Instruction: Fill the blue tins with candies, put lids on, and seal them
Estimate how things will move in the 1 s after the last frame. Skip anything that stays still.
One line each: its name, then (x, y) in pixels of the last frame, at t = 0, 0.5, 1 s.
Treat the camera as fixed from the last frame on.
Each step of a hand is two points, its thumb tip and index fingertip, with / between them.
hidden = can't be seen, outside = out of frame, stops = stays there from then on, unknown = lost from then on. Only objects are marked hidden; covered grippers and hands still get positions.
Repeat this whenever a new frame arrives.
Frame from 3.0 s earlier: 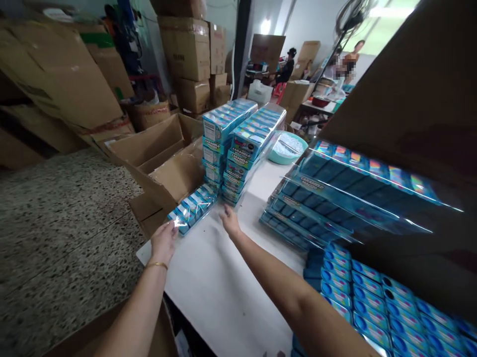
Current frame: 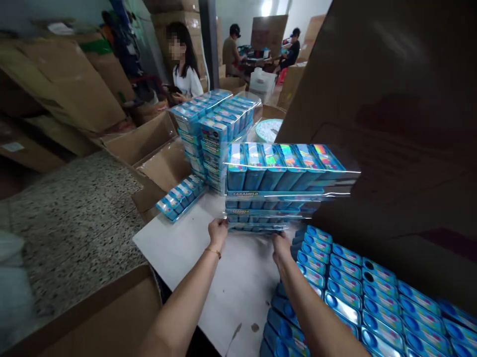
stack of wrapped packs of blue tins: (277, 188) (204, 194) (202, 194)
left hand: (229, 220)/(230, 221) (185, 246)/(188, 246) (184, 252)/(184, 250)

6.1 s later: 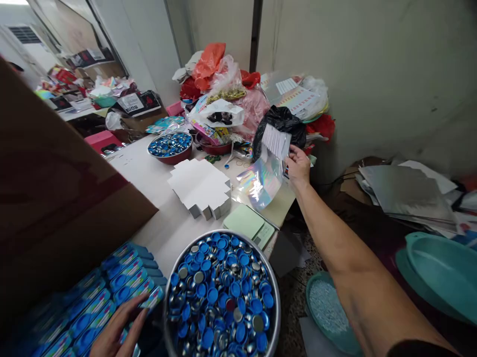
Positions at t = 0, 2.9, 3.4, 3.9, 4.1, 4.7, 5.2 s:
holographic sticker sheet: (266, 169) hidden hidden hidden outside outside outside

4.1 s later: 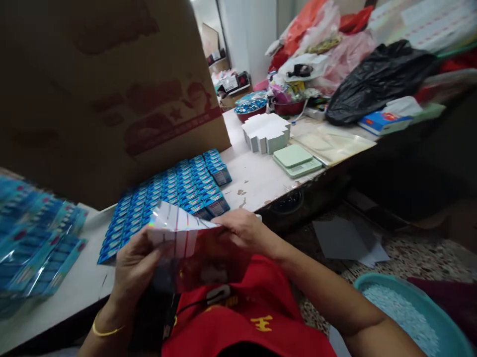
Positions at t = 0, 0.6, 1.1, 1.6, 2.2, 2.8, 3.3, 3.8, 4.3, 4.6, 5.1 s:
holographic sticker sheet: (195, 250) (206, 252) (197, 239) (188, 213) (187, 209) (187, 209) (187, 209) (187, 209) (185, 213) (190, 227) (182, 229)
holographic seal sticker: hidden hidden hidden (104, 192) (71, 257) (77, 271) (88, 266) (96, 265) stops
left hand: (169, 242)/(159, 225) (150, 253)/(160, 254) (115, 231)/(127, 231) (122, 209)/(124, 209) (67, 259)/(74, 256) (52, 278)/(74, 270) (84, 268)/(86, 263) (93, 267)/(96, 263) (91, 249)/(92, 244) (135, 222)/(133, 218) (129, 220)/(133, 218)
right hand: (222, 234)/(212, 222) (164, 246)/(153, 241) (131, 230)/(122, 233) (109, 187)/(115, 189) (75, 245)/(86, 244) (84, 259)/(94, 257) (100, 257)/(103, 259) (107, 258)/(112, 257) (122, 229)/(120, 230) (142, 208)/(140, 207) (144, 210)/(141, 211)

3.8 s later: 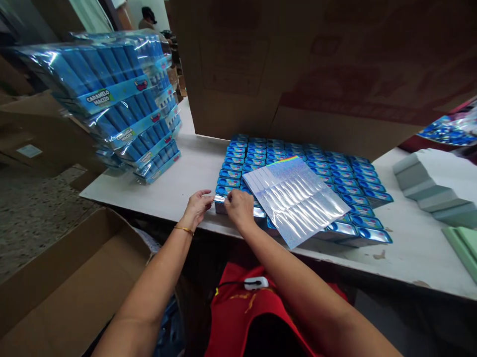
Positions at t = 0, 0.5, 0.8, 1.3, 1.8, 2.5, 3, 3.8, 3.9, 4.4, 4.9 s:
holographic sticker sheet: (295, 199) (295, 201) (280, 215) (275, 212) (283, 216) (281, 216) (296, 212) (305, 203) (305, 203) (305, 203) (295, 217)
holographic seal sticker: hidden hidden hidden hidden hidden hidden (288, 169) (220, 190) (220, 191) (224, 190) (230, 190)
left hand: (216, 198)/(211, 191) (225, 181)/(223, 175) (258, 178)/(255, 172) (255, 173)/(257, 173) (257, 173)/(258, 174) (258, 172)/(258, 174) (254, 165)/(258, 166) (213, 190)/(209, 184) (214, 191)/(210, 185) (210, 193)/(215, 188) (273, 184)/(269, 172)
right hand: (228, 199)/(229, 199) (261, 184)/(251, 180) (269, 168)/(263, 164) (272, 173)/(264, 171) (290, 172)/(285, 175) (277, 171)/(273, 174) (294, 166)/(294, 171) (231, 189)/(231, 192) (232, 189)/(231, 192) (240, 193)/(233, 192) (281, 171)/(276, 170)

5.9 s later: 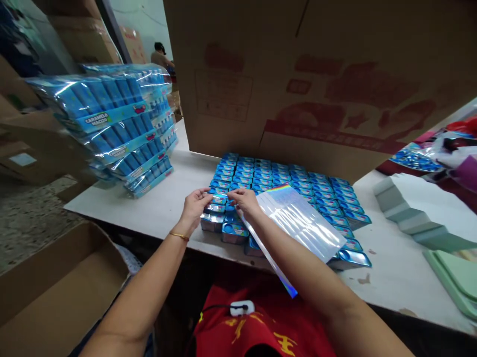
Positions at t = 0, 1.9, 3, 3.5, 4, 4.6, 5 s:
holographic sticker sheet: (298, 228) (287, 239) (292, 225) (292, 225) (286, 235) (297, 231) (284, 216)
left hand: (216, 195)/(211, 189) (263, 201)/(262, 194) (206, 185)/(203, 178) (207, 190)/(206, 186) (264, 199)/(262, 190) (265, 199)/(264, 191) (247, 182)/(243, 178)
right hand: (228, 193)/(228, 195) (284, 193)/(282, 196) (220, 186)/(219, 188) (221, 192)/(219, 194) (282, 186)/(275, 182) (293, 184)/(288, 185) (259, 178)/(258, 180)

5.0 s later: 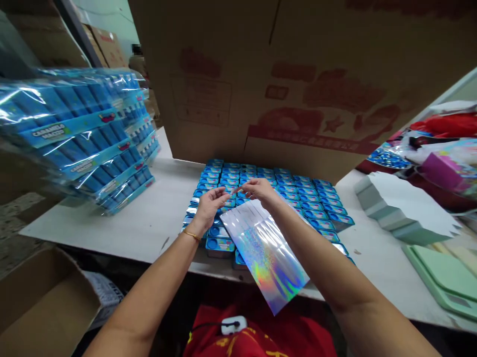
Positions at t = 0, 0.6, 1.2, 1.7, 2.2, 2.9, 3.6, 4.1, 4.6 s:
holographic sticker sheet: (265, 250) (265, 250) (265, 250) (267, 242) (275, 250) (273, 246) (285, 235) stops
holographic seal sticker: (233, 191) (201, 189) (200, 194) stops
holographic seal sticker: hidden hidden hidden hidden hidden (254, 182) (198, 183) (201, 187) (203, 187)
left hand: (229, 194)/(226, 189) (194, 188)/(190, 181) (193, 193)/(190, 189) (243, 197)/(242, 192) (254, 208)/(254, 197) (242, 188)/(246, 187) (195, 183)/(192, 178) (197, 185)/(194, 179) (192, 191)/(197, 187)
right hand: (243, 188)/(241, 190) (208, 189)/(207, 191) (209, 195)/(206, 195) (264, 183)/(256, 181) unknown

